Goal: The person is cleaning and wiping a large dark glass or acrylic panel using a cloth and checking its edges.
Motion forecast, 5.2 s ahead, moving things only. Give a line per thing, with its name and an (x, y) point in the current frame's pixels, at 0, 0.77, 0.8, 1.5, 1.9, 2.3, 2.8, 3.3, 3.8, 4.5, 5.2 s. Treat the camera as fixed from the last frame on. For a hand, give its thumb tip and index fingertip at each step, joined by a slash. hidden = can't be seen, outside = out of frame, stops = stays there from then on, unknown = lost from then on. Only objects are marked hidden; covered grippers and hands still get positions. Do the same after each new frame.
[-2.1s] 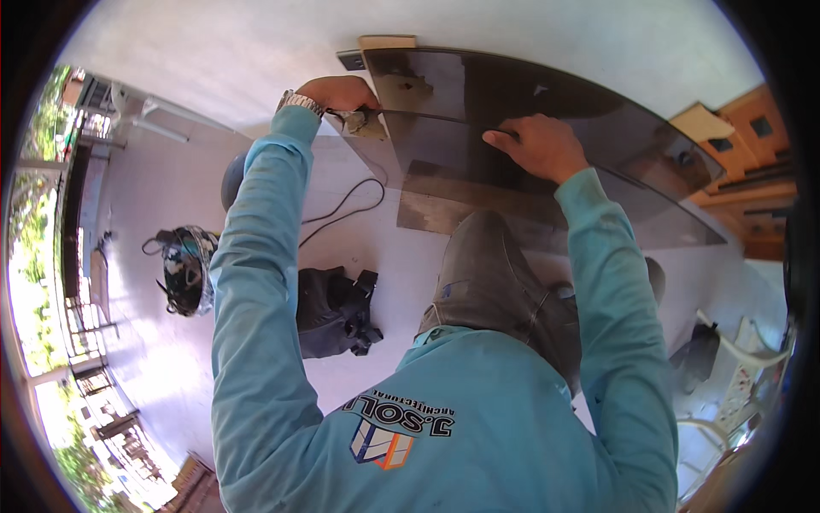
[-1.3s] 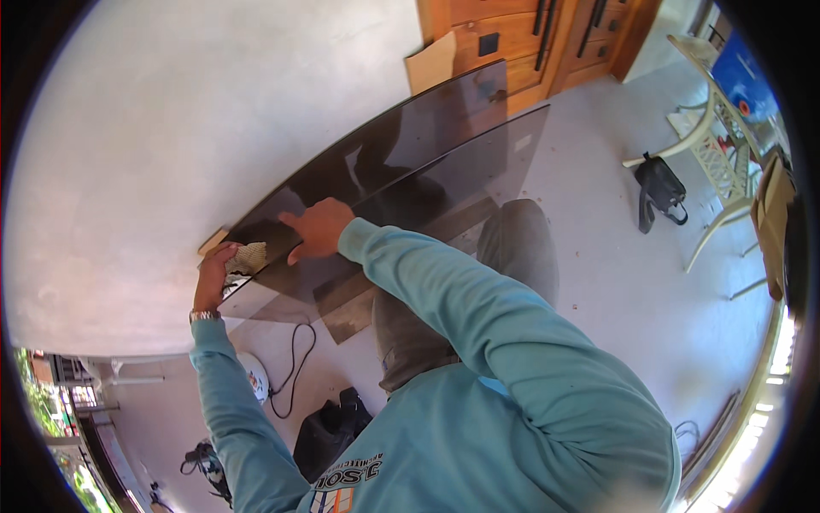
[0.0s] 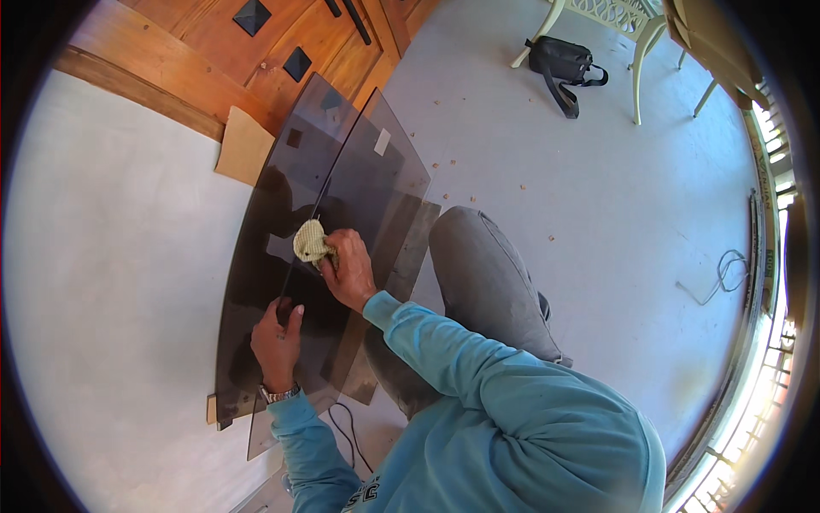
dark tinted glass panel: (343, 263) (377, 252) (379, 255) (397, 293) (395, 294) (394, 296) (392, 295) (388, 301) (387, 302) stops
yellowish wiping cloth: (311, 242) (443, 82) (437, 79) (471, 141) (471, 140) (454, 158) (470, 151) (453, 157) (457, 149) (463, 146) (467, 144)
left hand: (299, 305)/(284, 303) (332, 334)/(319, 347) (336, 334)/(323, 348) (399, 359)/(369, 372) (398, 357)/(369, 370) (403, 357)/(370, 367) (397, 355)/(369, 368) stops
right hand: (324, 258)/(327, 240) (432, 79)/(430, 75) (426, 68)/(422, 64) (459, 162)/(459, 162) stops

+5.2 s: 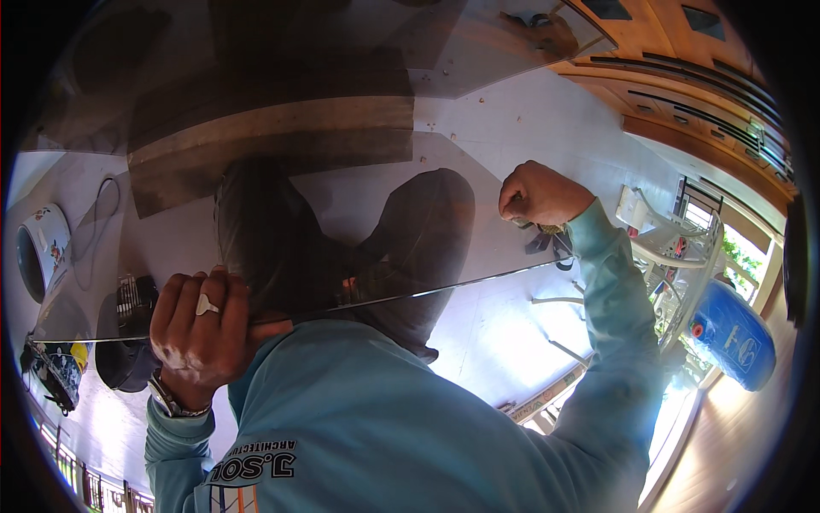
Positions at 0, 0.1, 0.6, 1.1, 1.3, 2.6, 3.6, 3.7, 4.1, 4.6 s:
dark tinted glass panel: (323, 244) (323, 244) (321, 245) (319, 245) (317, 247) (310, 248) stops
yellowish wiping cloth: (529, 223) (530, 222) (532, 225) (513, 206) (517, 206) (522, 205) (524, 203) (525, 202) (531, 197) (539, 216)
right hand: (511, 213)/(505, 212) (512, 214)/(506, 211) (513, 212)/(506, 213) (514, 216)/(511, 212) (516, 216)/(515, 215) (517, 212)/(513, 211) (519, 210)/(521, 209) (520, 209)/(521, 210) (519, 201)/(522, 203) (524, 193)/(527, 199)

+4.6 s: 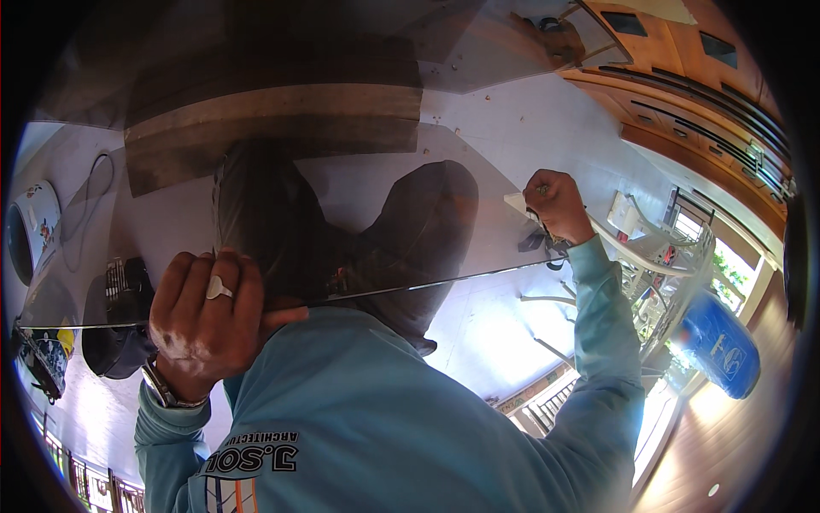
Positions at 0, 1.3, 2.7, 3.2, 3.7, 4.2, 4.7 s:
dark tinted glass panel: (320, 232) (323, 227) (341, 216) (328, 220) (288, 213) (190, 235) (250, 200)
yellowish wiping cloth: (541, 215) (568, 208) (494, 217) (524, 202) (516, 199) (512, 195) (519, 204)
small white sticker: (515, 201) (562, 167) (473, 143) stops
left hand: (306, 312)/(237, 257) (304, 297)/(242, 253) (296, 297)/(232, 253) (301, 300)/(240, 258) (256, 291)/(201, 260) (228, 291)/(180, 272) (265, 295)/(200, 250)
right hand: (528, 192)/(530, 199) (578, 178)/(573, 176) (495, 224)/(487, 213) (524, 204)/(522, 196) (511, 209)/(510, 196) (504, 208)/(504, 197) (498, 199)/(498, 195)

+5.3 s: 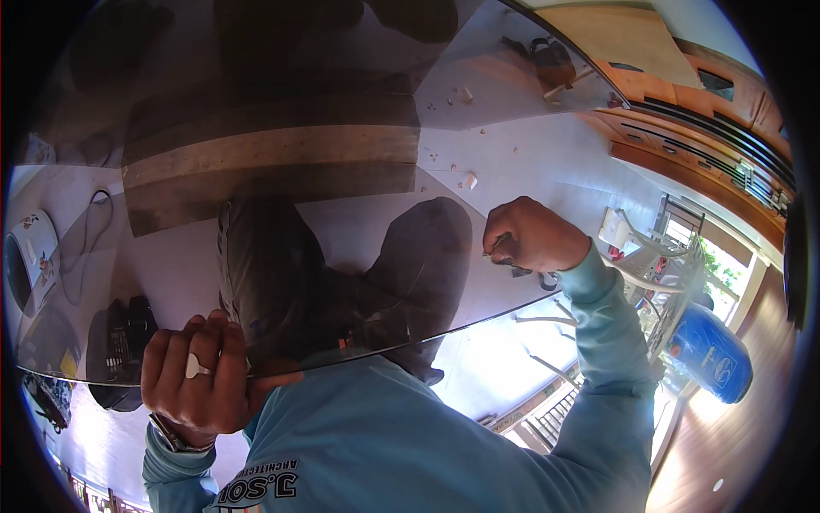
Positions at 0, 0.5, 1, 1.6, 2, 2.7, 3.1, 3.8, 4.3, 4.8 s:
dark tinted glass panel: (297, 267) (295, 268) (296, 272) (294, 275) (283, 274) (281, 275) (278, 279) (286, 276) (298, 272) (288, 275)
yellowish wiping cloth: (504, 249) (495, 244) (496, 242) (503, 246) (508, 239) (502, 251) (501, 255) (515, 275) (522, 265) (499, 242)
right hand: (499, 258)/(494, 251) (489, 248)/(485, 243) (491, 251)/(487, 245) (492, 255)/(489, 247) (492, 235)/(489, 230) (495, 247)/(491, 247) (498, 250)/(493, 249) (500, 266)/(497, 266) (504, 262)/(500, 257) (492, 253)/(490, 248)

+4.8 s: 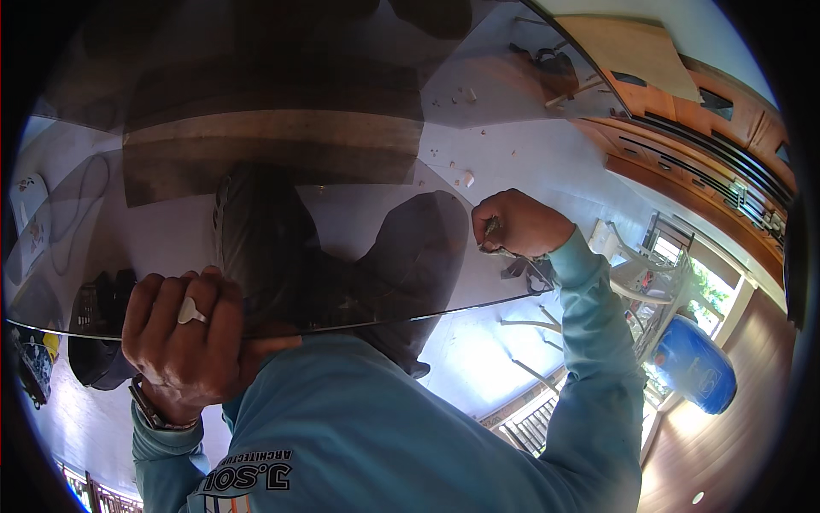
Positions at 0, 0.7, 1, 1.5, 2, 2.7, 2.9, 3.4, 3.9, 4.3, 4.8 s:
yellowish wiping cloth: (496, 236) (488, 235) (487, 232) (517, 264) (512, 248) (501, 238) (491, 234) (498, 239) (487, 231) (516, 250) (498, 244)
right hand: (489, 247)/(487, 241) (488, 237)/(486, 235) (486, 230)/(484, 230) (500, 251)/(496, 250) (491, 247)/(487, 242) (490, 242)/(492, 234) (480, 237)/(484, 231) (489, 249)/(487, 243) (483, 239)/(480, 235) (498, 249)/(495, 246) (494, 238)/(487, 240)

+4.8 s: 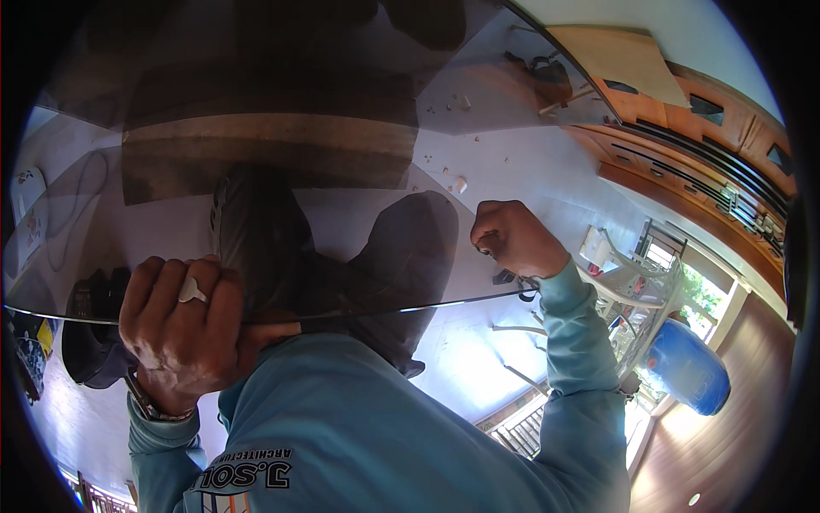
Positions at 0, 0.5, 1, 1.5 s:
dark tinted glass panel: (287, 236) (260, 232) (254, 236) (265, 237)
yellowish wiping cloth: (489, 246) (518, 258) (481, 227) (519, 267)
left hand: (302, 324)/(219, 271) (309, 320)/(225, 284) (314, 321)/(230, 283) (305, 322)/(225, 294)
right hand: (486, 241)/(479, 242) (500, 255)/(494, 251) (474, 221)/(469, 218) (503, 260)/(496, 260)

